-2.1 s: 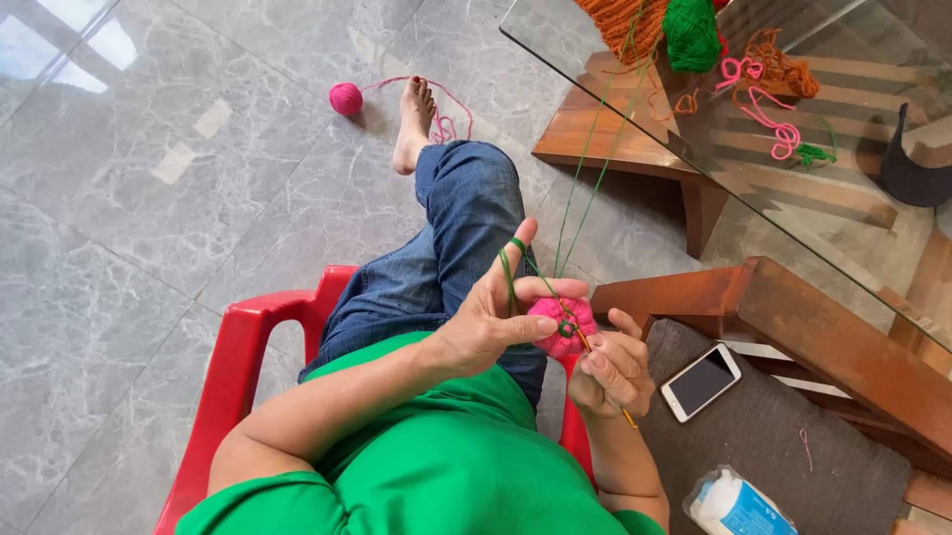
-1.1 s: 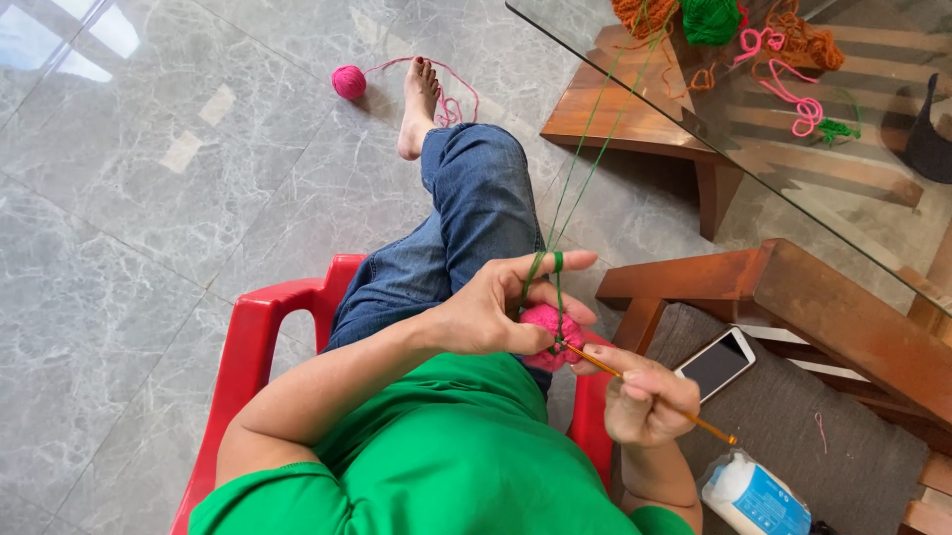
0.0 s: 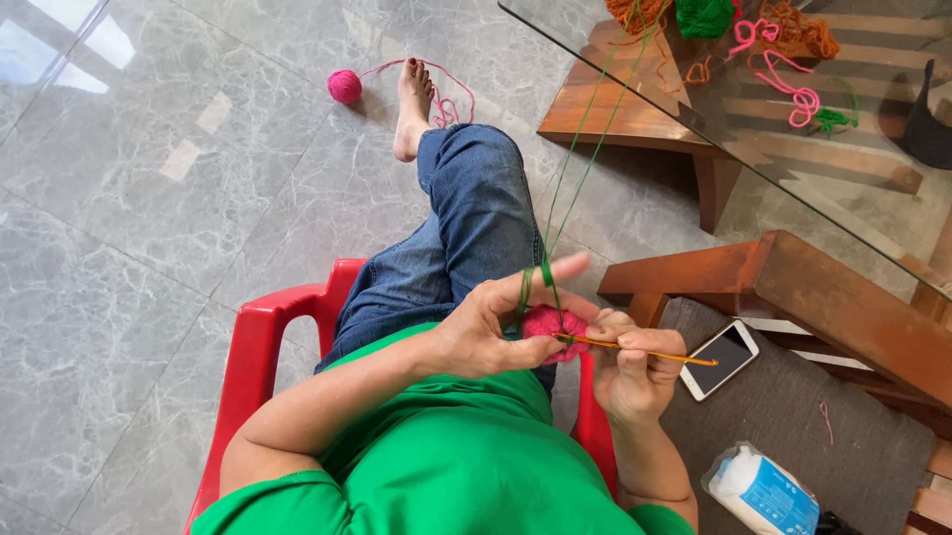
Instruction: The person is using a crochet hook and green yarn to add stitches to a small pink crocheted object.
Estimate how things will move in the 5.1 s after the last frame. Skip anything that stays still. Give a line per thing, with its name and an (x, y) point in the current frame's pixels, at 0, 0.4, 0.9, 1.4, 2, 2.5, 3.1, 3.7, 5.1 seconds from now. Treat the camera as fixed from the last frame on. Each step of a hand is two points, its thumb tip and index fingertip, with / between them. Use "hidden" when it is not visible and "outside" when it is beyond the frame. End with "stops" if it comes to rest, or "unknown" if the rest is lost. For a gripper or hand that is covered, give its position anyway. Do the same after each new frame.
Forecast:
pink crocheted piece: (553, 333) (567, 333) (559, 323) (568, 327) (570, 327) (556, 352) (545, 357) (563, 352) (545, 375)
orange crochet hook: (637, 349) (627, 369) (604, 368) (594, 367) (595, 369) (633, 374) (644, 343) (640, 360) (643, 366)
green yarn strand: (546, 273) (532, 272) (521, 265) (518, 256) (522, 254) (546, 266) (576, 289) (565, 276) (581, 306)
left hand: (563, 353)/(587, 264) (575, 356)/(566, 236) (573, 352)/(546, 229) (573, 346)/(535, 223) (570, 344)/(538, 224) (557, 378)/(577, 243) (550, 388)/(612, 288) (564, 377)/(604, 263) (548, 397)/(619, 311)
right hand: (636, 353)/(627, 344) (618, 375)/(616, 358) (579, 363)/(582, 360) (574, 362)/(578, 364) (574, 364)/(579, 362) (626, 389)/(622, 369) (639, 347)/(630, 341) (638, 371)/(632, 353) (639, 378)/(624, 367)

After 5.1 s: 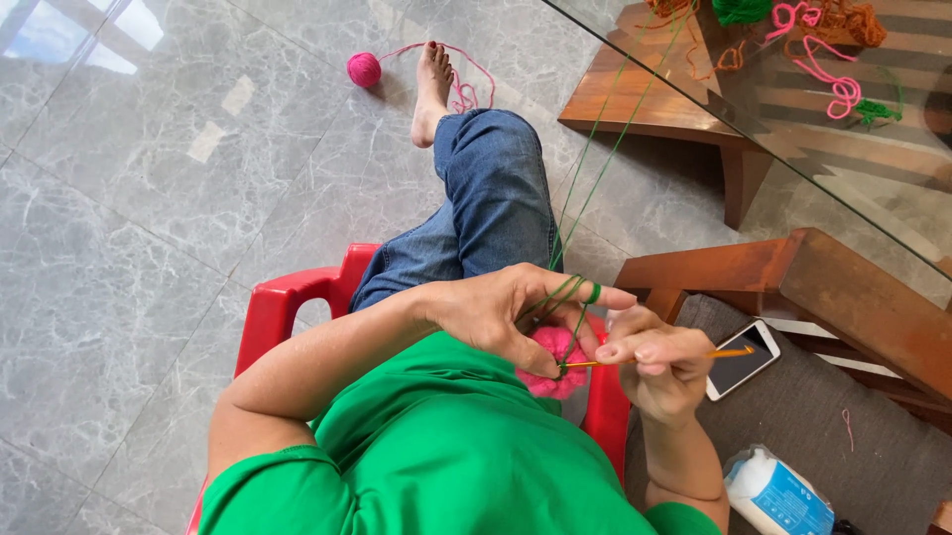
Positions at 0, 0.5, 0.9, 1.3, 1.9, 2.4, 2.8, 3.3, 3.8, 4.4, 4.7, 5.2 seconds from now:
pink crocheted piece: (553, 363) (557, 350) (558, 354) (586, 336) (573, 335) (564, 341) (546, 365) (573, 354) (569, 326) stops
orange crochet hook: (657, 358) (666, 370) (667, 358) (666, 361) (640, 360) (654, 376) (663, 400) (664, 348) (646, 339) (677, 351) (680, 356) (658, 390)
green yarn strand: (595, 293) (585, 290) (590, 286) (559, 252) (544, 247) (555, 267) (579, 288) (589, 282) (563, 259) (551, 262) (564, 276) (569, 284)
left hand: (556, 385)/(635, 300) (553, 385)/(621, 295) (563, 390)/(631, 286) (581, 377)/(596, 229) (574, 359)/(572, 226) (568, 356)/(594, 260) (556, 358)/(614, 297) (568, 376)/(623, 283) (566, 385)/(596, 249) (579, 361)/(587, 232) (576, 363)/(602, 257) (581, 357)/(603, 264)
right hand: (653, 370)/(638, 359) (649, 377)/(641, 367) (653, 365)/(642, 353) (664, 375)/(664, 358) (634, 369)/(632, 357) (644, 390)/(638, 375) (643, 405)/(642, 398) (671, 356)/(658, 345) (647, 343)/(639, 332) (672, 355)/(658, 347) (662, 359)/(649, 349) (616, 370)/(613, 364)

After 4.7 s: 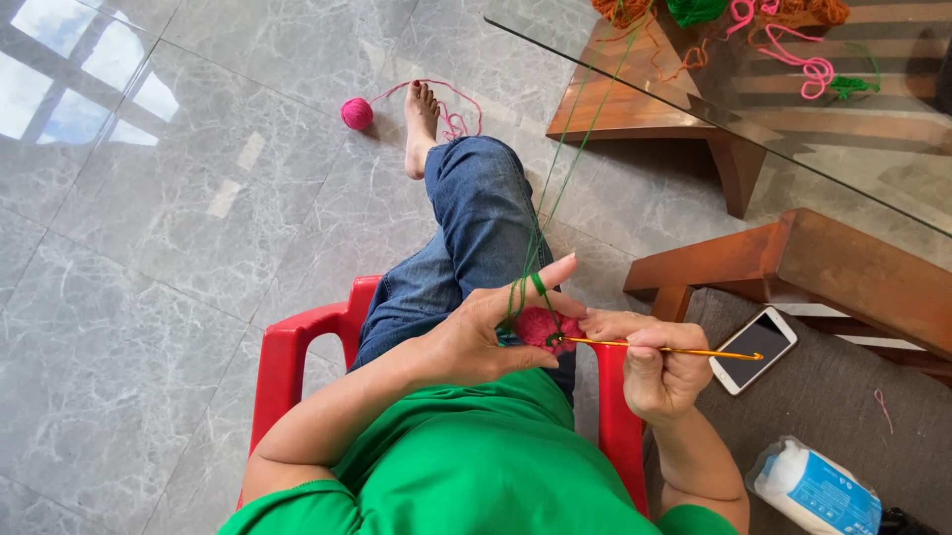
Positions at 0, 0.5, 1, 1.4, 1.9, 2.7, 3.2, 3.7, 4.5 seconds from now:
pink crocheted piece: (547, 330) (548, 328) (562, 322) (555, 332) (569, 342) (545, 346) (555, 334) (554, 324) (550, 315)
orange crochet hook: (660, 348) (644, 383) (604, 399) (657, 365) (627, 364) (651, 344) (658, 387) (660, 375) (662, 374)
green yarn strand: (537, 282) (546, 290) (526, 267) (522, 268) (539, 273) (554, 305) (553, 301) (545, 294) (538, 290)
left hand: (560, 365)/(569, 260) (569, 359)/(574, 267) (578, 359)/(547, 244) (563, 369)/(544, 240) (583, 378)/(570, 249) (555, 381)/(590, 315) (564, 361)/(587, 300) (570, 347)/(576, 296) (571, 336)/(573, 290)
right hand: (642, 352)/(631, 344) (601, 368)/(601, 363) (587, 377)/(596, 375) (656, 378)/(647, 358) (610, 377)/(602, 354) (639, 355)/(624, 344) (618, 388)/(609, 377) (630, 374)/(607, 359) (622, 368)/(611, 353)

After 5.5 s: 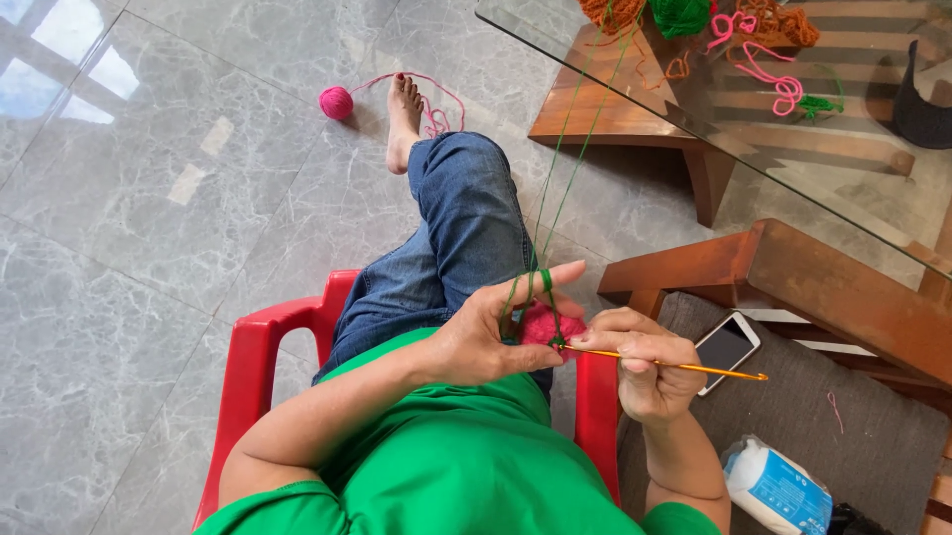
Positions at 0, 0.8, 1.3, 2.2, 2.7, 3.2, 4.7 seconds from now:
pink crocheted piece: (552, 330) (551, 316) (563, 307) (567, 338) (559, 331) (541, 342) (548, 335)
orange crochet hook: (662, 363) (612, 399) (598, 393) (598, 388) (606, 373) (638, 391) (611, 366)
green yarn strand: (546, 279) (549, 278) (532, 260) (534, 272) (518, 284) (523, 267) (513, 270)
left hand: (567, 365)/(578, 267) (569, 326)/(572, 255) (578, 329)/(553, 239) (568, 362)/(560, 246) (559, 364)/(541, 249) (550, 358)/(551, 234) (560, 372)/(538, 237)
right hand: (638, 368)/(624, 352) (591, 368)/(587, 361) (578, 382)/(583, 362) (583, 374)/(589, 379) (579, 374)/(587, 364) (622, 380)/(629, 374) (589, 361)/(596, 347)

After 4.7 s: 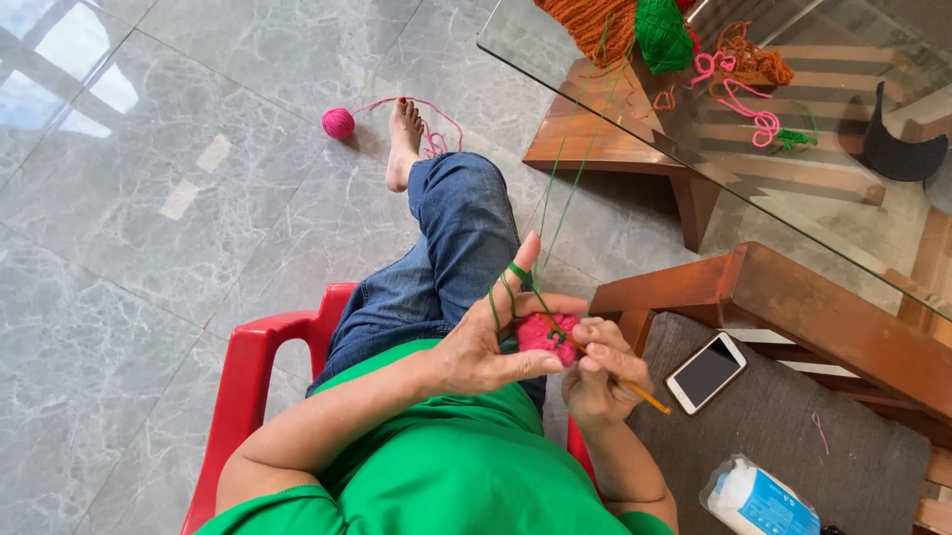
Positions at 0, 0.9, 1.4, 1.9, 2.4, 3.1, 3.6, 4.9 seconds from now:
pink crocheted piece: (550, 337) (515, 370) (520, 352) (524, 350) (528, 341) (552, 347) (548, 345) (546, 339)
orange crochet hook: (610, 370) (624, 393) (629, 373) (625, 352) (623, 343) (620, 387) (597, 374) (637, 384)
green yarn strand: (519, 272) (552, 296) (548, 283) (556, 292) (553, 302) (522, 274) (502, 270) (527, 285)
left hand: (563, 369)/(542, 241) (517, 398)/(588, 292) (528, 383)/(585, 274) (527, 373)/(586, 279) (539, 366)/(585, 299) (569, 384)/(542, 245) (565, 384)/(518, 240) (562, 375)/(555, 260)
right hand: (588, 365)/(595, 352) (595, 407)/(594, 398) (602, 376)/(602, 367) (604, 355)/(603, 347) (604, 350)/(599, 343) (595, 384)/(597, 369) (580, 380)/(584, 367) (628, 394)/(623, 374)

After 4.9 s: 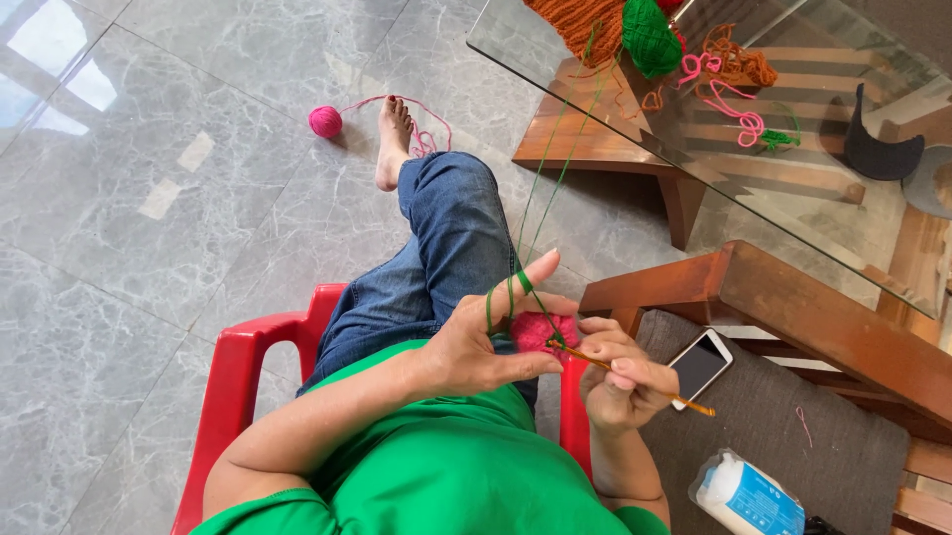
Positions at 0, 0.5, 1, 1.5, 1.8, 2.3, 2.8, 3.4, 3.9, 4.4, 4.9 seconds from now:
pink crocheted piece: (544, 334) (544, 327) (550, 334) (549, 339) (546, 337) (549, 339) (538, 354) (542, 360) (530, 354) stops
orange crochet hook: (634, 379) (609, 402) (588, 402) (593, 398) (576, 394) (578, 384) (592, 394) (588, 414) (608, 432) (615, 433) (628, 370)
green yarn strand: (525, 281) (526, 294) (513, 279) (513, 269) (512, 259) (507, 272) (519, 269) (524, 275) (533, 282) (532, 284) (540, 300)
left hand: (560, 371)/(553, 256) (565, 357)/(552, 268) (563, 369)/(532, 250) (557, 369)/(527, 240) (554, 360)/(525, 228) (557, 370)/(517, 242) (545, 387)/(546, 244) (532, 365)/(548, 258) (537, 377)/(566, 270) (544, 376)/(562, 267) (549, 379)/(577, 291)
right hand: (624, 388)/(620, 369) (587, 396)/(596, 385) (571, 394)/(582, 387) (574, 390)/(582, 386) (557, 386)/(564, 384) (559, 372)/(568, 373) (573, 402)/(574, 386) (572, 414)/(578, 400) (593, 429)/(600, 414) (595, 427)/(610, 416) (625, 371)/(615, 362)

